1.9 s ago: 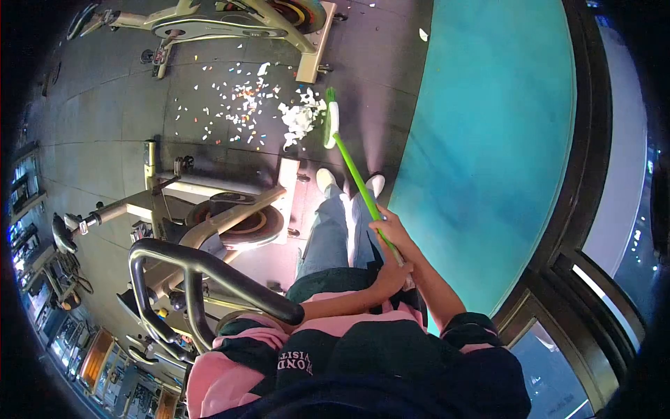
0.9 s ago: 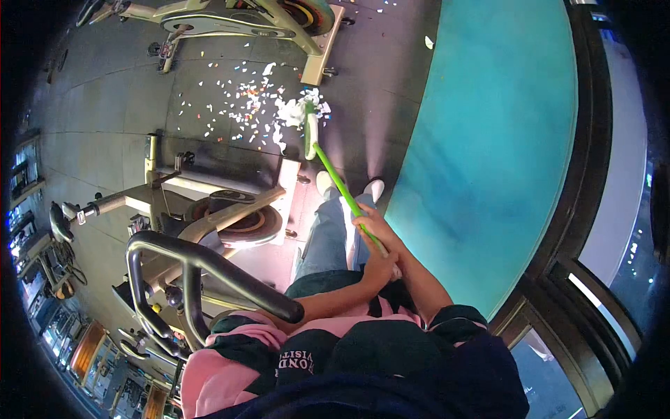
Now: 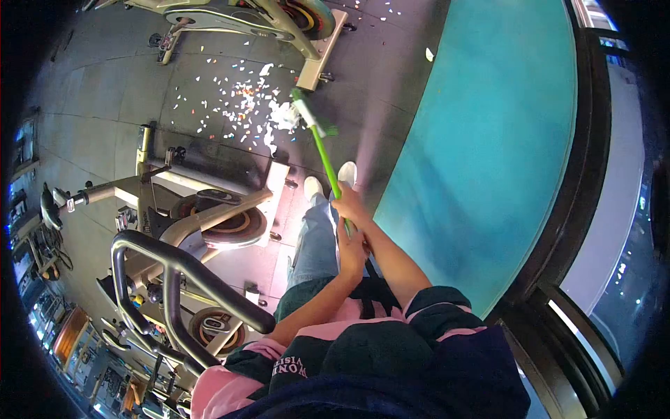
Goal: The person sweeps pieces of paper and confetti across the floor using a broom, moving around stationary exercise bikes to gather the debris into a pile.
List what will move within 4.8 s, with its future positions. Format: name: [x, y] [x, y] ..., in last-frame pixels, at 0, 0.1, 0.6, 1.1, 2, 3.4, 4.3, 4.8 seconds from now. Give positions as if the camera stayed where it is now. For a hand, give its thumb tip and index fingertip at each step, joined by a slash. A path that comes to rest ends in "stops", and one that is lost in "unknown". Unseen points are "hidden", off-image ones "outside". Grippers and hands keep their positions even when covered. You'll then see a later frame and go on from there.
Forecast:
green broom: [326, 159] [318, 156] [337, 164] [332, 154] [330, 152] [314, 152] [320, 136] [334, 128]
pile of paper scraps and confetti: [281, 113] [277, 113] [269, 113] [269, 113] [269, 113] [255, 105] [255, 99] [255, 99]
left hand: [362, 232]/[344, 218] [368, 241]/[348, 224] [378, 232]/[362, 211] [397, 254]/[365, 231] [386, 248]/[358, 225] [393, 238]/[353, 215] [360, 184]/[340, 169] [396, 185]/[380, 174]
right hand: [335, 201]/[339, 184] [336, 205]/[339, 184] [349, 205]/[351, 198] [361, 214]/[360, 186] [354, 210]/[353, 191] [345, 207]/[341, 183] [335, 170]/[338, 166] [359, 170]/[360, 164]

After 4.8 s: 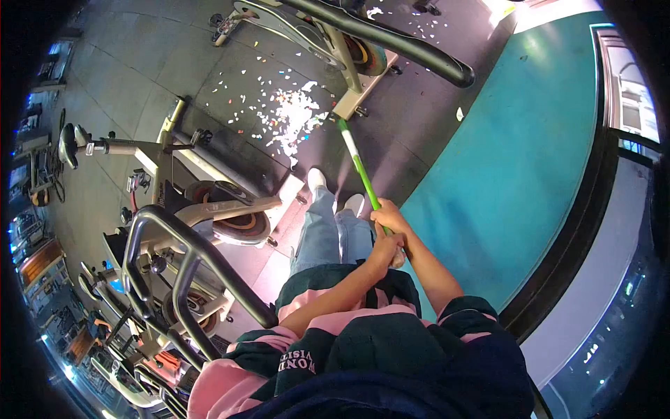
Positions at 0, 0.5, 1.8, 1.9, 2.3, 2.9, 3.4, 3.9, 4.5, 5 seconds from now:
green broom: [362, 173] [329, 155] [308, 134] [317, 138] [287, 121] [323, 97] [318, 90] [305, 86] stops
pile of paper scraps and confetti: [293, 113] [293, 113] [293, 113] [293, 113] [276, 109] [274, 99] stops
left hand: [400, 237]/[389, 223] [358, 207]/[360, 207] [335, 212]/[309, 186] [332, 204]/[314, 181] [317, 181]/[299, 160] [343, 143]/[329, 130] [355, 162]/[334, 142] [350, 158]/[329, 138] [348, 150]/[320, 133] [348, 151]/[325, 133]
right hand: [372, 213]/[374, 208] [330, 191]/[332, 193] [314, 182]/[316, 177] [318, 176]/[322, 174] [295, 155]/[299, 152] [328, 127]/[335, 117] [329, 135]/[338, 119] [322, 131]/[329, 110] stops

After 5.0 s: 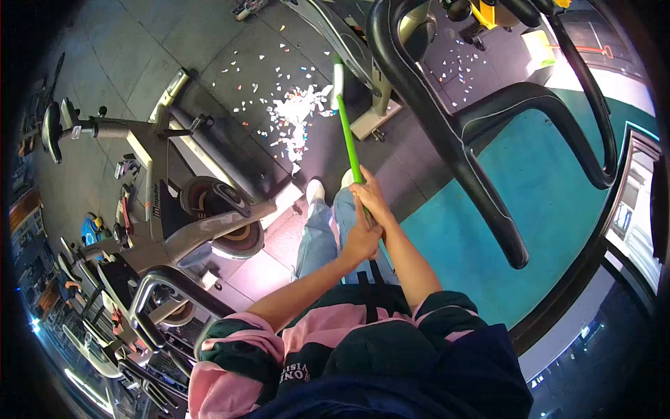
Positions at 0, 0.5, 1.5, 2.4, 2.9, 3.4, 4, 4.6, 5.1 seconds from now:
green broom: [348, 136] [343, 153] [324, 145] [306, 197] [277, 182] [284, 197] [285, 198] [267, 199] [257, 160]
pile of paper scraps and confetti: [295, 111] [295, 111] [283, 111] stops
left hand: [377, 229]/[356, 199] [368, 227]/[347, 199] [367, 234]/[338, 206] [391, 257]/[353, 244] [332, 215]/[310, 210] [356, 229]/[334, 229] [366, 232]/[342, 230] [350, 226]/[319, 227] [347, 211]/[315, 205]
right hand: [353, 188]/[359, 167] [345, 189]/[346, 177] [333, 190]/[334, 171] [339, 235]/[333, 213] [305, 208]/[302, 199] [325, 223]/[318, 208] [333, 223]/[324, 204] [310, 220]/[302, 204] [310, 197]/[301, 173]

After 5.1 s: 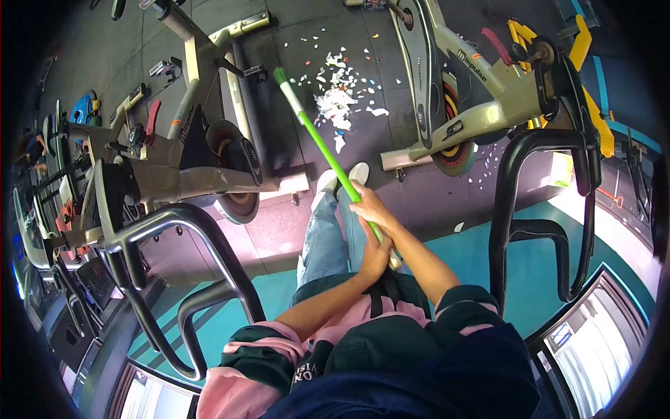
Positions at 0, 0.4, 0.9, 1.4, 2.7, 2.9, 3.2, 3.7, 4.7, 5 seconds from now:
green broom: [325, 150] [322, 161] [322, 164] [329, 126] [343, 137] [348, 129] [378, 172] [354, 152] [361, 134] [371, 163]
pile of paper scraps and confetti: [335, 102] [335, 102] [335, 102] [335, 102] [335, 102] [335, 102] [361, 90] [356, 88] [357, 64] [361, 60]
left hand: [388, 237]/[358, 218] [376, 213]/[347, 202] [392, 231]/[360, 213] [380, 195]/[352, 173] [396, 211]/[373, 186] [397, 234]/[370, 205] [392, 277]/[367, 235] [348, 211]/[341, 177] [365, 235]/[346, 192] [352, 245]/[343, 205]
right hand: [352, 207]/[352, 182] [343, 198]/[339, 185] [349, 205]/[342, 186] [345, 164]/[347, 143] [358, 181]/[359, 167] [359, 189]/[363, 164] [362, 220]/[370, 200] [335, 169]/[335, 172] [340, 181]/[344, 169] [344, 198]/[348, 191]

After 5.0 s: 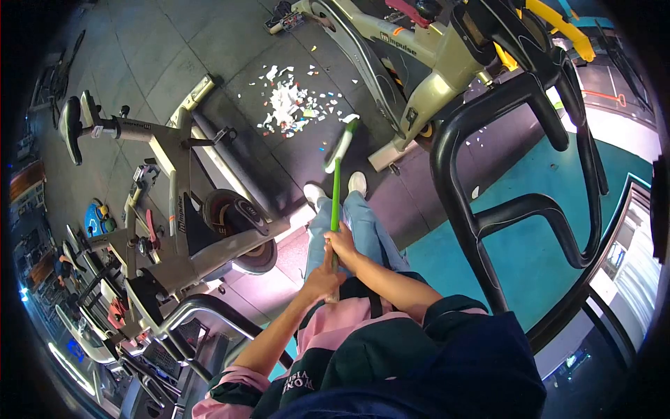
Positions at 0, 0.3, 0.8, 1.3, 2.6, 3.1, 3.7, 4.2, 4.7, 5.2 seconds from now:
green broom: [336, 194] [321, 172] [347, 190] [344, 169] [322, 135] [341, 134] [282, 94] [286, 94] [311, 120] [270, 112]
left hand: [340, 277]/[324, 243] [348, 257]/[323, 226] [358, 268]/[339, 234] [360, 270]/[336, 234] [343, 202]/[329, 179] [330, 187]/[334, 166] [302, 157]/[287, 131] [293, 133]/[289, 114] [325, 181]/[316, 163] [310, 188]/[286, 164]
right hand: [325, 233]/[329, 224] [321, 216]/[325, 198] [337, 226]/[340, 220] [335, 223]/[342, 203] [329, 172]/[332, 162] [344, 167]/[350, 163] [299, 133]/[310, 115] [301, 119]/[308, 108] [324, 157]/[325, 147] [284, 151]/[289, 136]

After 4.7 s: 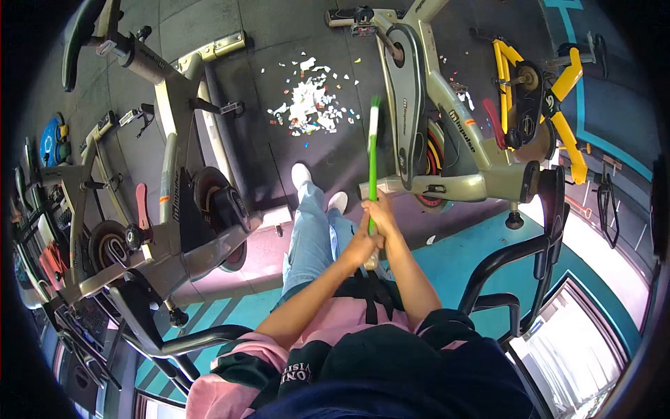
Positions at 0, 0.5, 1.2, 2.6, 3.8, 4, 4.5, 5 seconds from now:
green broom: [373, 168] [355, 152] [337, 167] [354, 160] [380, 94] [370, 100] [384, 112] [359, 87]
pile of paper scraps and confetti: [309, 102] [309, 102] [304, 99] [304, 88] [304, 88] [312, 80] [331, 56] [331, 56]
left hand: [382, 240]/[366, 211] [380, 251]/[353, 212] [371, 261]/[342, 226] [380, 240]/[352, 208] [389, 134]/[374, 122] [398, 170]/[372, 152] [388, 162]/[372, 142] [374, 196]/[341, 159]
right hand: [365, 202]/[367, 192] [353, 198]/[355, 179] [341, 215]/[343, 199] [353, 198]/[354, 184] [367, 119]/[367, 120] [366, 141]/[367, 130] [364, 140]/[371, 136] [340, 143]/[353, 126]

